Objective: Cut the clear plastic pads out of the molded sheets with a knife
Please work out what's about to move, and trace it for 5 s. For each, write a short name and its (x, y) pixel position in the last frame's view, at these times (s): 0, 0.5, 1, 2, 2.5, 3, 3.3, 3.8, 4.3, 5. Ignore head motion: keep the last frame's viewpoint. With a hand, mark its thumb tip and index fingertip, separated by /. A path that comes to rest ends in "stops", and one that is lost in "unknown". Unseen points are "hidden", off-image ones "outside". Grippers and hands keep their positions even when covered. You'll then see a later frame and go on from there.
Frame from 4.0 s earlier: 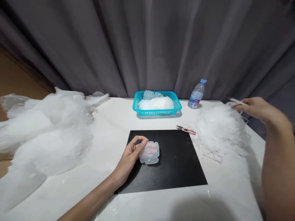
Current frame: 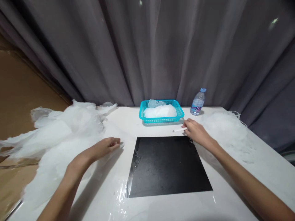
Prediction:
white craft knife: (180, 130) (177, 130) (174, 131) (174, 156) (179, 168) (179, 149) (178, 155) (176, 158) (180, 152) (177, 161)
clear molded plastic sheet: hidden hidden (156, 150) (171, 165) (175, 166) stops
clear plastic pad: hidden hidden (151, 139) (160, 139) (162, 144) stops
right hand: (183, 127)/(182, 128) (148, 133)/(149, 133) (180, 136)/(175, 137) (174, 160)/(175, 150) (178, 171)/(179, 162) (166, 146)/(168, 150) (165, 153)/(165, 152) (164, 155)/(164, 156) (168, 153)/(169, 155) (165, 153)/(161, 150)

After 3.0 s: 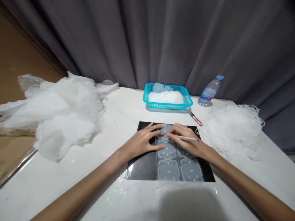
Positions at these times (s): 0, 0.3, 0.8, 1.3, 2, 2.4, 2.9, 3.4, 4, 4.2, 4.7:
white craft knife: (185, 138) (183, 144) (180, 147) (186, 141) (180, 150) (183, 147) (197, 125) (188, 138) (186, 132) stops
clear plastic pad: (165, 130) (165, 130) (165, 130) (165, 130) (165, 130) (164, 130) (173, 123) (166, 131) stops
left hand: (165, 148)/(166, 134) (165, 148)/(165, 134) (166, 148)/(165, 133) (166, 149)/(166, 132) (165, 148)/(165, 132) (165, 138)/(157, 143) (165, 138)/(156, 145) (163, 126)/(168, 139) (166, 129)/(168, 133) (166, 129)/(169, 131) (167, 130)/(171, 130)
right hand: (171, 134)/(172, 138) (169, 140)/(169, 140) (167, 142)/(167, 144) (172, 140)/(172, 143) (167, 141)/(163, 137) (169, 139)/(166, 138) (179, 120)/(179, 123) (171, 139)/(171, 141) (177, 124)/(170, 119) (174, 130)/(170, 123) (176, 129)/(176, 132)

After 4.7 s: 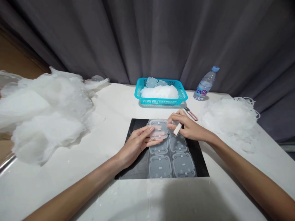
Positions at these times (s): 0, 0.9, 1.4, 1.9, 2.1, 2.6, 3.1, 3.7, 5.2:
white craft knife: (177, 130) (169, 142) (174, 134) (173, 133) (173, 132) (165, 148) (165, 150) (159, 148) (164, 125)
clear plastic pad: (158, 130) (156, 133) (157, 131) (158, 134) (156, 131) (156, 127) (158, 131) (158, 130) (156, 136)
left hand: (158, 128)/(163, 128) (162, 135)/(163, 137) (161, 133)/(164, 131) (163, 133)/(165, 137) (162, 132)/(163, 135) (155, 127)/(158, 134) (153, 128)/(153, 131) (154, 130)/(152, 133) (157, 129)/(159, 129)
right hand: (168, 127)/(168, 129) (165, 137)/(169, 137) (168, 135)/(165, 131) (166, 128)/(163, 127) (168, 129)/(164, 127) (159, 138)/(156, 132) (162, 135)/(161, 135) (158, 136)/(158, 135) (163, 128)/(159, 129)

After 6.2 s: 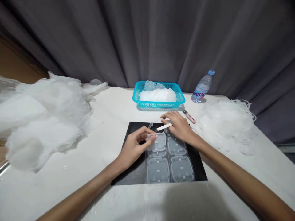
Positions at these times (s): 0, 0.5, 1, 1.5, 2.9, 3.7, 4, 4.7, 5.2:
white craft knife: (164, 127) (172, 127) (174, 130) (176, 133) stops
pink-handled thread snips: (189, 115) (189, 115) (189, 115) (189, 115) (189, 115) (189, 115) (187, 115) (167, 135) (161, 143)
clear plastic pad: (157, 142) (159, 139) (157, 134) (153, 139) (156, 141) (155, 144) (156, 145) (150, 144) (152, 150)
left hand: (157, 137)/(156, 137) (157, 135)/(154, 131) (155, 133)/(151, 127) (158, 138)/(151, 135) (156, 138)/(152, 137) (157, 136)/(154, 136) (158, 136)/(154, 136) (152, 136)/(152, 137) (153, 142)/(151, 141)
right hand: (164, 119)/(162, 119) (171, 131)/(173, 129) (162, 133)/(163, 133) (160, 140)/(161, 139) (160, 137)/(155, 133) (178, 120)/(182, 119) (188, 116)/(190, 118) (166, 136)/(164, 134) (161, 144)/(162, 157)

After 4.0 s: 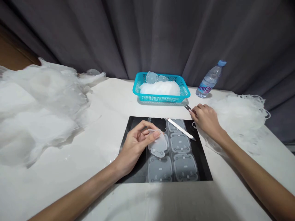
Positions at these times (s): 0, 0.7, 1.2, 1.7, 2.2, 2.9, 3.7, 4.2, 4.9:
pink-handled thread snips: (190, 110) (170, 132) (163, 140) (162, 139) (162, 139) (162, 138) (168, 136) (193, 116) (193, 117)
clear plastic pad: (158, 143) (151, 141) (153, 148) (153, 148) (154, 149) (155, 149) (155, 148) (154, 147) (157, 146)
left hand: (160, 133)/(156, 133) (154, 132)/(153, 133) (154, 139)/(152, 138) (154, 138)/(151, 137) (155, 140)/(151, 138) (155, 139)/(152, 137) (156, 138)/(152, 137) (156, 137)/(154, 138) (157, 138)/(158, 136)
right hand: (192, 111)/(193, 114) (169, 133)/(167, 131) (164, 141)/(164, 155) (164, 144)/(156, 135) (164, 145)/(156, 135) (163, 144)/(155, 134) (167, 139)/(159, 132) (190, 116)/(189, 126) (190, 115)/(190, 112)

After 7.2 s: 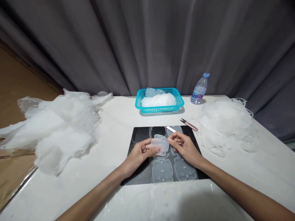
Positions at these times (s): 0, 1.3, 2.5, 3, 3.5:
left hand: (161, 147)/(164, 141) (164, 150)/(163, 148) (163, 151)/(165, 150) (162, 153)/(165, 152) (160, 151)/(164, 151)
right hand: (169, 139)/(169, 141) (166, 147)/(166, 148) (168, 149)/(166, 150) (168, 151)/(166, 153) (169, 152)/(165, 154)

